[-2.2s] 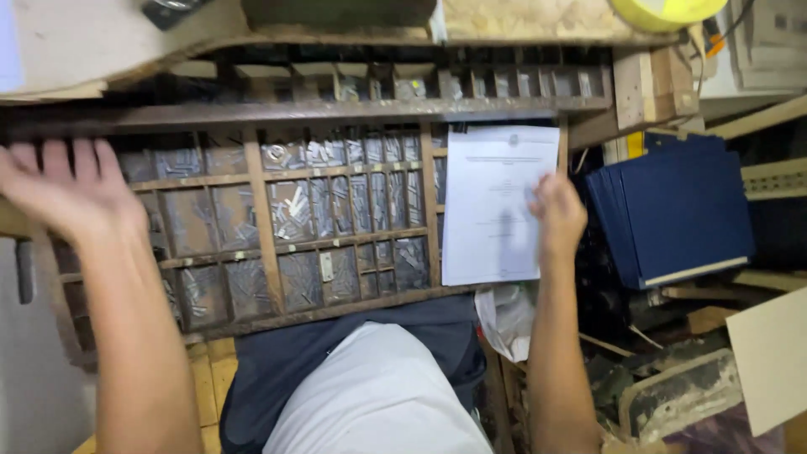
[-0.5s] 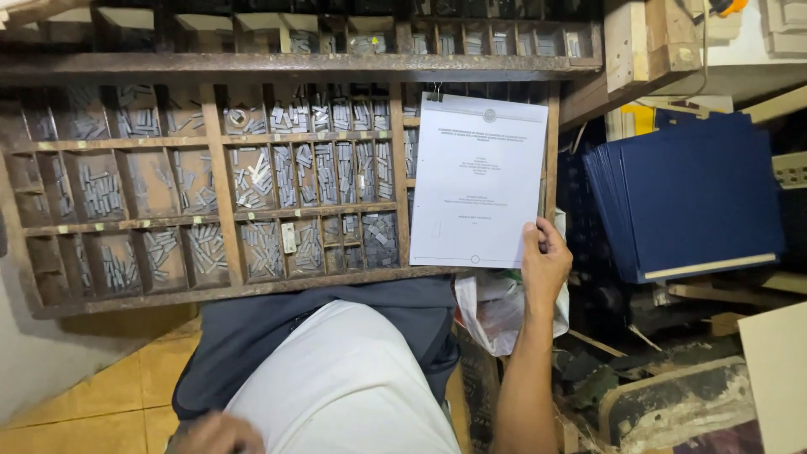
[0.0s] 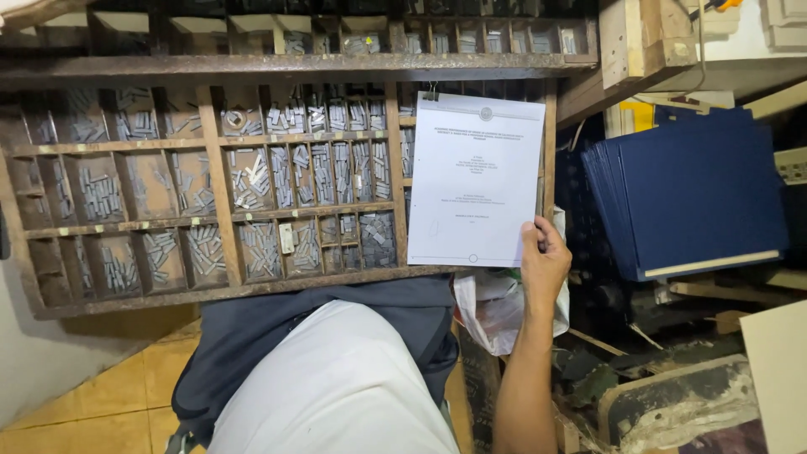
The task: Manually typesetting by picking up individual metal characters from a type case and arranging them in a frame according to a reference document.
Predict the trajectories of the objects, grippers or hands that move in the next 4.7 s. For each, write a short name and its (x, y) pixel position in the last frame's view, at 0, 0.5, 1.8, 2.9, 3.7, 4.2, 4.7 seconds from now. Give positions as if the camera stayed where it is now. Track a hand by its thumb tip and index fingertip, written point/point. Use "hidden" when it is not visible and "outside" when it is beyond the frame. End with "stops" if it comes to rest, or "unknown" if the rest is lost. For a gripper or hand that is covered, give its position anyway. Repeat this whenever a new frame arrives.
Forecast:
clipped white printed document: (475, 180) (482, 183) (482, 163) (500, 197) (275, 196) (286, 197) (273, 193)
right hand: (529, 228)/(535, 220) (528, 232)/(540, 221) (505, 242)/(509, 212) (523, 255)/(526, 235) (363, 179)/(365, 163) (376, 172)/(372, 170) (394, 223)/(389, 215)

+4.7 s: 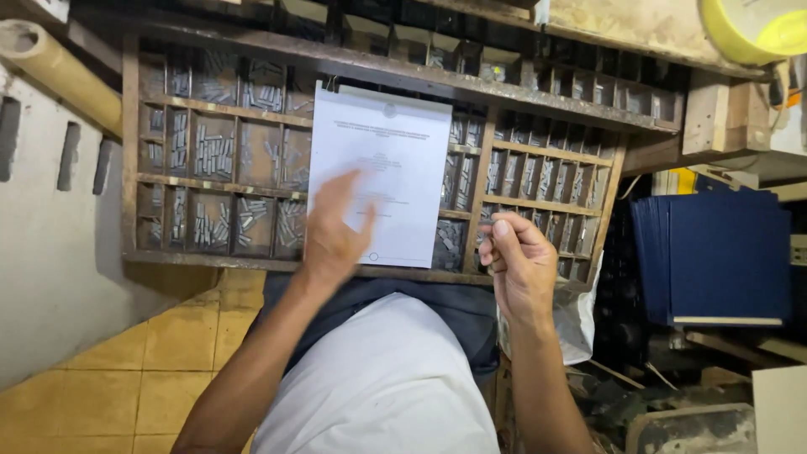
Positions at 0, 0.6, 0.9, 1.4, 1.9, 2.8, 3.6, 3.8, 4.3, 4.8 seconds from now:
row of metal type pieces: hidden hidden hidden (502, 245) (504, 264) (464, 276) (454, 270) (455, 270) (448, 265) (445, 264)
left hand: (373, 204)/(365, 173) (430, 260)/(435, 253) (430, 255)/(442, 242) (443, 256)/(453, 246) (469, 265)/(477, 253) (466, 281)/(470, 252) (452, 278)/(467, 266) (451, 272)/(466, 265) (449, 266)/(459, 260) (447, 269)/(455, 258)
right hand: (503, 227)/(495, 219) (480, 247)/(477, 238) (491, 219)/(493, 212) (506, 250)/(506, 236) (517, 268)/(511, 261) (475, 278)/(459, 271) (483, 270)/(486, 256) (494, 241)/(504, 223) (485, 231)/(485, 227) (496, 237)/(495, 231)

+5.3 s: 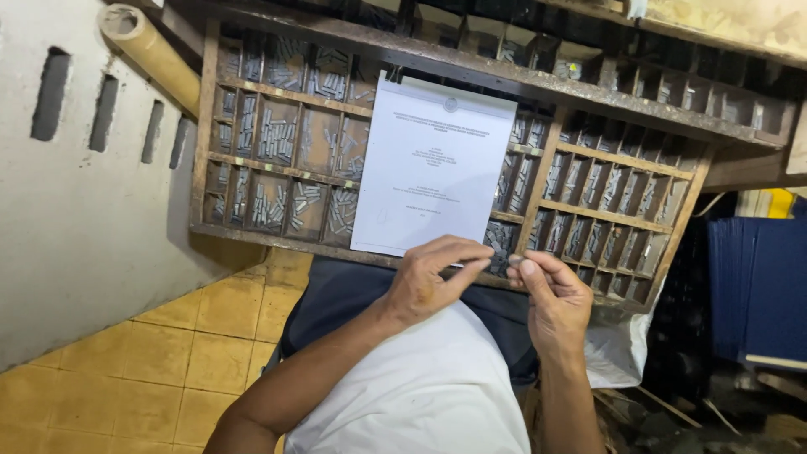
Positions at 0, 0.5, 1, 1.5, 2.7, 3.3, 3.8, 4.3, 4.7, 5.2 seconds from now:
row of metal type pieces: (484, 259) (494, 251) (505, 264) (493, 264) (489, 270) (487, 269) (503, 266) (503, 268) (555, 268) (563, 296)
small metal type piece: (516, 259) (520, 255) (517, 263) (504, 269) (502, 275) hidden hidden hidden hidden hidden
small metal type piece: hidden hidden hidden hidden hidden hidden hidden (597, 234) (593, 268) (562, 297)
left hand: (487, 261)/(496, 251) (495, 255)/(505, 242) (500, 268)/(513, 256) (494, 267)/(502, 251) (491, 274)/(496, 243) (491, 270)/(497, 259) (501, 271)/(510, 262) (501, 272)/(512, 265) (549, 273)/(572, 259) (558, 301)/(577, 280)
right hand: (526, 263)/(529, 251) (532, 259)/(536, 247) (524, 263)/(521, 260) (520, 279)/(503, 264) (523, 276)/(515, 266) (518, 277)/(515, 267) (594, 256)/(595, 248) (595, 241)/(595, 235) (599, 277)/(604, 262) (561, 299)/(554, 292)

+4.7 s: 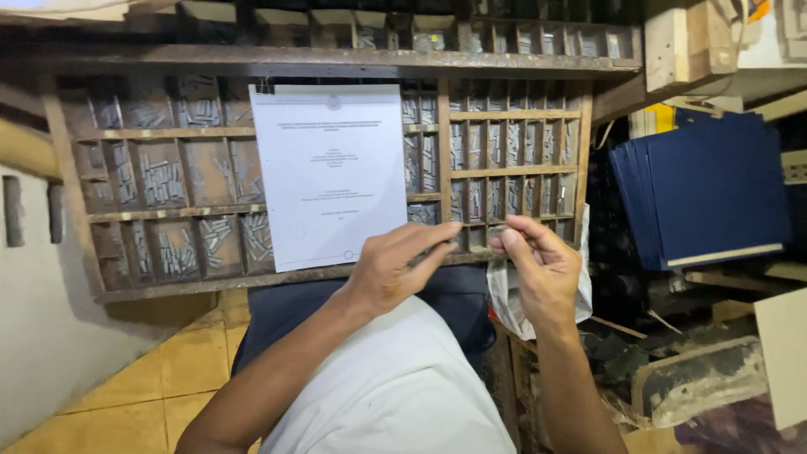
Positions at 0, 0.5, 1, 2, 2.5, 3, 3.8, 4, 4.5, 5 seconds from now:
row of metal type pieces: (451, 240) (466, 264) (418, 265) (408, 262) (400, 248) (410, 254) (376, 242) (375, 247) (395, 260) (392, 259)
small metal type piece: (501, 227) (473, 263) hidden hidden hidden hidden hidden hidden hidden hidden
small metal type piece: hidden hidden hidden (437, 225) (430, 246) (430, 252) hidden hidden hidden hidden
left hand: (450, 246)/(461, 227) (464, 270)/(473, 245) (416, 267)/(431, 259) (406, 260)/(417, 256) (402, 253)/(406, 237) (412, 257)/(414, 237) (375, 241)/(387, 233) (378, 245)/(386, 237) (396, 259)/(402, 250) (398, 262)/(389, 231)
right hand: (507, 234)/(509, 218) (479, 264)/(472, 260) (483, 214)/(484, 203) (438, 229)/(437, 225) (437, 249)/(438, 237) (437, 253)/(439, 243) (421, 260)/(416, 240) (450, 260)/(446, 248) (457, 254)/(454, 243) (454, 253)/(452, 242)

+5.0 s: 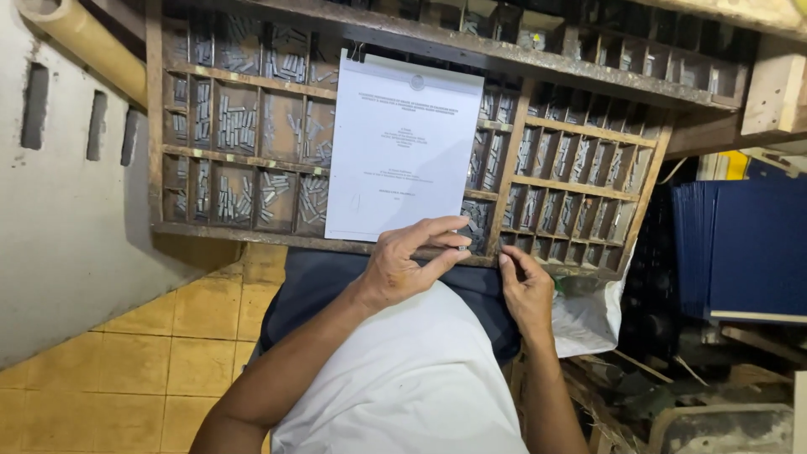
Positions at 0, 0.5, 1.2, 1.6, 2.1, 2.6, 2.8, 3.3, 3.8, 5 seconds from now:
row of metal type pieces: (463, 248) (471, 252) (495, 256) (484, 247) (486, 246) (537, 258) (566, 256) (560, 260) (504, 264) (476, 235)
small metal type piece: hidden hidden hidden hidden (616, 220) (588, 243) (563, 252) (566, 262) hidden hidden
left hand: (467, 253)/(468, 220) (470, 254)/(479, 249) (493, 258)/(497, 254) (481, 252)/(486, 243) (482, 251)/(488, 245) (530, 263)/(552, 251) (553, 259)/(579, 248) (554, 266)/(574, 247) (495, 268)/(517, 257) (476, 240)/(486, 219)
right hand: (504, 257)/(503, 246) (561, 222)/(560, 216) (603, 224)/(612, 206) (606, 227)/(605, 216) (613, 224)/(617, 222) (594, 252)/(594, 241) (576, 256)/(578, 244) (572, 263)/(563, 256) (508, 256)/(494, 258) (542, 159)/(543, 160)

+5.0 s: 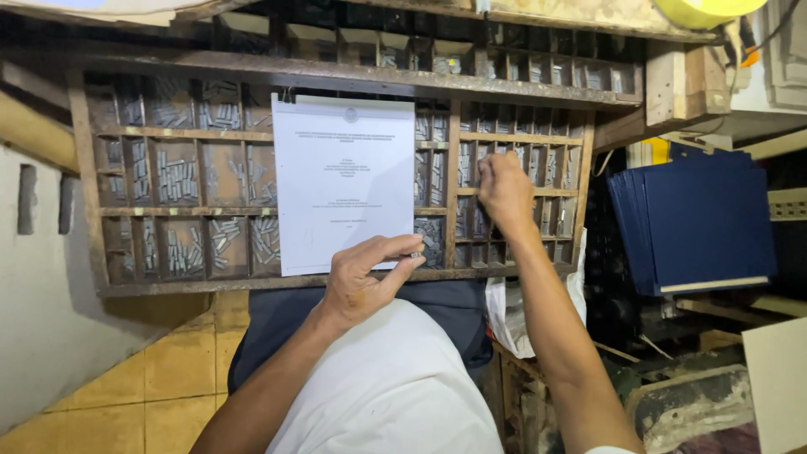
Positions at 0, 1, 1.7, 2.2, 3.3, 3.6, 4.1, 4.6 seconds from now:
row of metal type pieces: (416, 253) (419, 255) (429, 262) (448, 273) (427, 263) (427, 264) (434, 263) (461, 269)
small metal type piece: hidden (490, 199) (471, 247) (459, 265) hidden hidden hidden hidden
small metal type piece: hidden hidden hidden hidden (505, 219) (506, 223) (477, 251) (478, 264)
left hand: (418, 258)/(422, 238) (423, 260)/(419, 236) (432, 263)/(440, 252) (445, 277)/(455, 258) (432, 266)/(431, 242) (430, 268)/(432, 247) (436, 267)/(442, 250) (457, 270)/(470, 257)
right hand: (483, 169)/(484, 170) (498, 202)/(488, 195) (478, 249)/(486, 233) (465, 269)/(465, 253) (503, 220)/(507, 219) (502, 225)/(505, 223) (480, 253)/(482, 244) (486, 268)/(488, 251)

